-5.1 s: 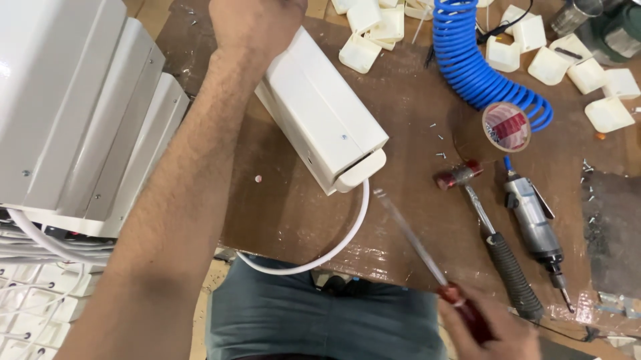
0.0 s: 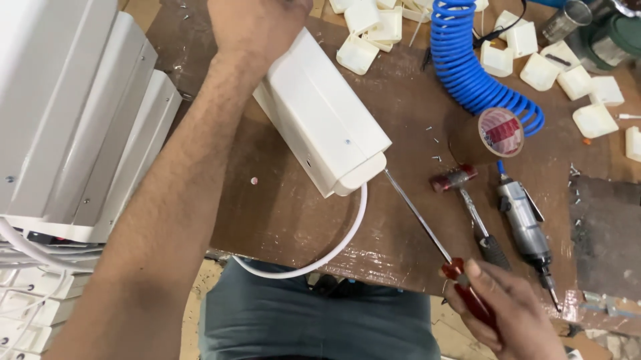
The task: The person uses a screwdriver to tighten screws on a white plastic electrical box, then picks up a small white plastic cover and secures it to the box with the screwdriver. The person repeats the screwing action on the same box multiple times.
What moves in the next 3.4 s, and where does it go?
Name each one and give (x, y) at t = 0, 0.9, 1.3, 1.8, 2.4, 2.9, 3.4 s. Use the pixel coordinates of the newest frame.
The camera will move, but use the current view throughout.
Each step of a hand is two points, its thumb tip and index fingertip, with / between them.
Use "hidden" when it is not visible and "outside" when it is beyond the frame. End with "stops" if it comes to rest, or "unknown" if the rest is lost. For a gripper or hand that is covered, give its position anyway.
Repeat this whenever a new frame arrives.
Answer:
white electrical box with cable and end cover: (317, 110) (332, 111) (315, 137) (318, 116) (321, 111) stops
red-handled screwdriver: (451, 264) (463, 273) (448, 254) (459, 274) (458, 264) (461, 264) (452, 261)
left hand: outside/(283, 2) (321, 9)/(300, 4) (440, 64)/(436, 49) (304, 4)/outside outside stops
right hand: (473, 273)/(455, 286) (488, 276)/(472, 286) (459, 266)/(450, 261) (485, 279)/(463, 298) (462, 285)/(475, 266) (461, 279)/(478, 262) (465, 271)/(458, 267)

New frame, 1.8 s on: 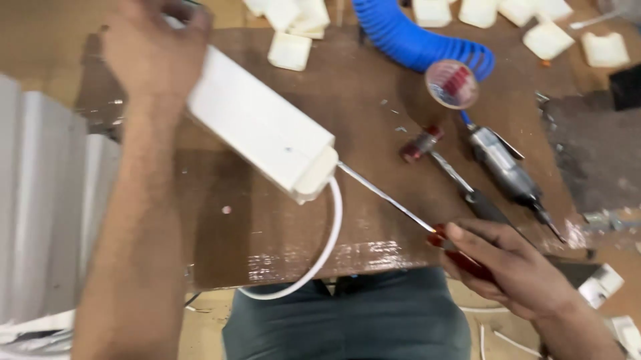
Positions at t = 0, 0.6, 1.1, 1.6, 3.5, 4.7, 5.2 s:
red-handled screwdriver: (434, 233) (433, 223) (435, 223) (429, 221) (395, 261) (396, 240) (397, 249)
right hand: (458, 231)/(444, 255) (441, 243)/(449, 220) (438, 237)/(451, 216) (442, 228)/(437, 226) (407, 259)/(404, 259) (400, 260)/(412, 236) (402, 261)/(410, 248)

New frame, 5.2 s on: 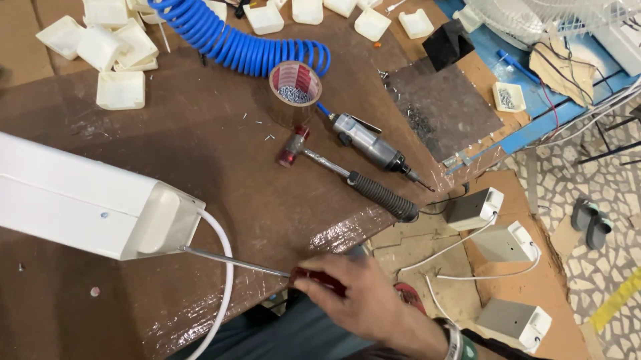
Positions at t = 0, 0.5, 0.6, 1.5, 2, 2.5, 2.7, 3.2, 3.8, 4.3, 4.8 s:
white electrical box with cable and end cover: hidden (53, 194) (65, 187) (92, 177) (92, 179) (85, 179) (87, 181) (91, 183) (86, 186) (85, 184) (93, 186)
red-handled screwdriver: (290, 275) (280, 279) (290, 278) (311, 268) (312, 267) (335, 247) (329, 237) (330, 229) (328, 223) (328, 219) (336, 221)
right hand: (298, 285)/(303, 269) (290, 285)/(292, 288) (299, 279)/(296, 290) (315, 273)/(313, 268) (315, 276)/(313, 264) (334, 274)/(337, 247) (324, 261)/(329, 230) (338, 248)/(336, 234) (329, 230)/(329, 233) (331, 230)/(331, 223) (340, 233)/(343, 214)

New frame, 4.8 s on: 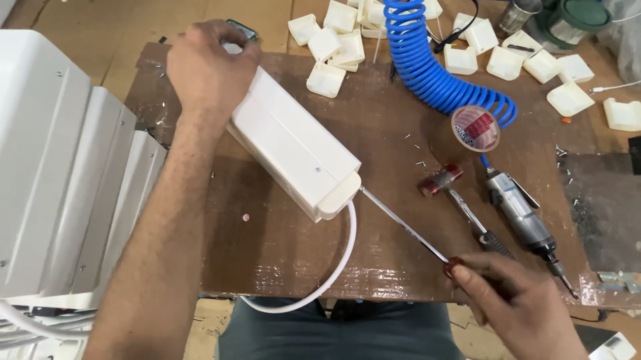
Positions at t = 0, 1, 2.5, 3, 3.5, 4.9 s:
white electrical box with cable and end cover: (288, 140) (279, 132) (279, 208) (317, 238) outside outside
red-handled screwdriver: (448, 263) (449, 257) (442, 214) stops
left hand: (252, 45)/(241, 40) (230, 51)/(211, 31) unknown
right hand: (460, 275)/(470, 259) (451, 278)/(462, 252) (311, 230)/(289, 238) outside outside (258, 283)/(258, 293)

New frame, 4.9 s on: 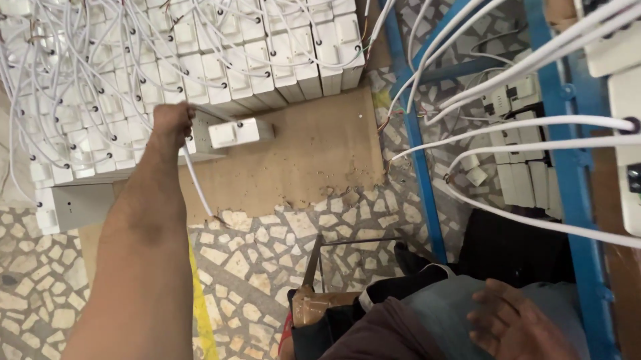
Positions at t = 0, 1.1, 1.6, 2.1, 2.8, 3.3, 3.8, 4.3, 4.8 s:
left hand: (190, 108)/(194, 112) outside unknown
right hand: (530, 303)/(492, 285) outside outside outside outside outside outside outside outside

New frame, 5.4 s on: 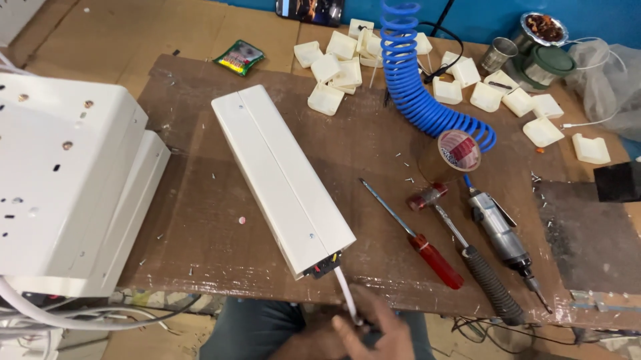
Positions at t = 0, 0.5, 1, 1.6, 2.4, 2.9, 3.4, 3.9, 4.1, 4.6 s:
white electrical box with cable and black terminal block: (282, 180) (284, 175) (297, 164) stops
small white plastic cover: (324, 99) (324, 99) (324, 99) (359, 123) (362, 296) (358, 340) (359, 336) (371, 342) (374, 335) (358, 311)
small metal screw: (409, 180) (409, 180) (409, 180) (409, 180) (409, 180) hidden hidden hidden hidden (374, 305)
left hand: (354, 332)/(350, 311) outside/(337, 327) (300, 251)/(294, 247) (305, 248)/(298, 247) (333, 295)/(346, 285) (336, 329)/(341, 316) (344, 327)/(349, 315) (358, 333)/(368, 323) (366, 330)/(374, 319) (365, 321)/(364, 304)
right hand: (340, 322)/(356, 287) (290, 271)/(341, 223) (362, 154)/(359, 132) (364, 141)/(368, 131) (384, 317)/(378, 294) (422, 177)/(419, 177) (411, 179)/(411, 176) (400, 254)/(400, 243) (404, 258)/(405, 246) (376, 314)/(379, 304)

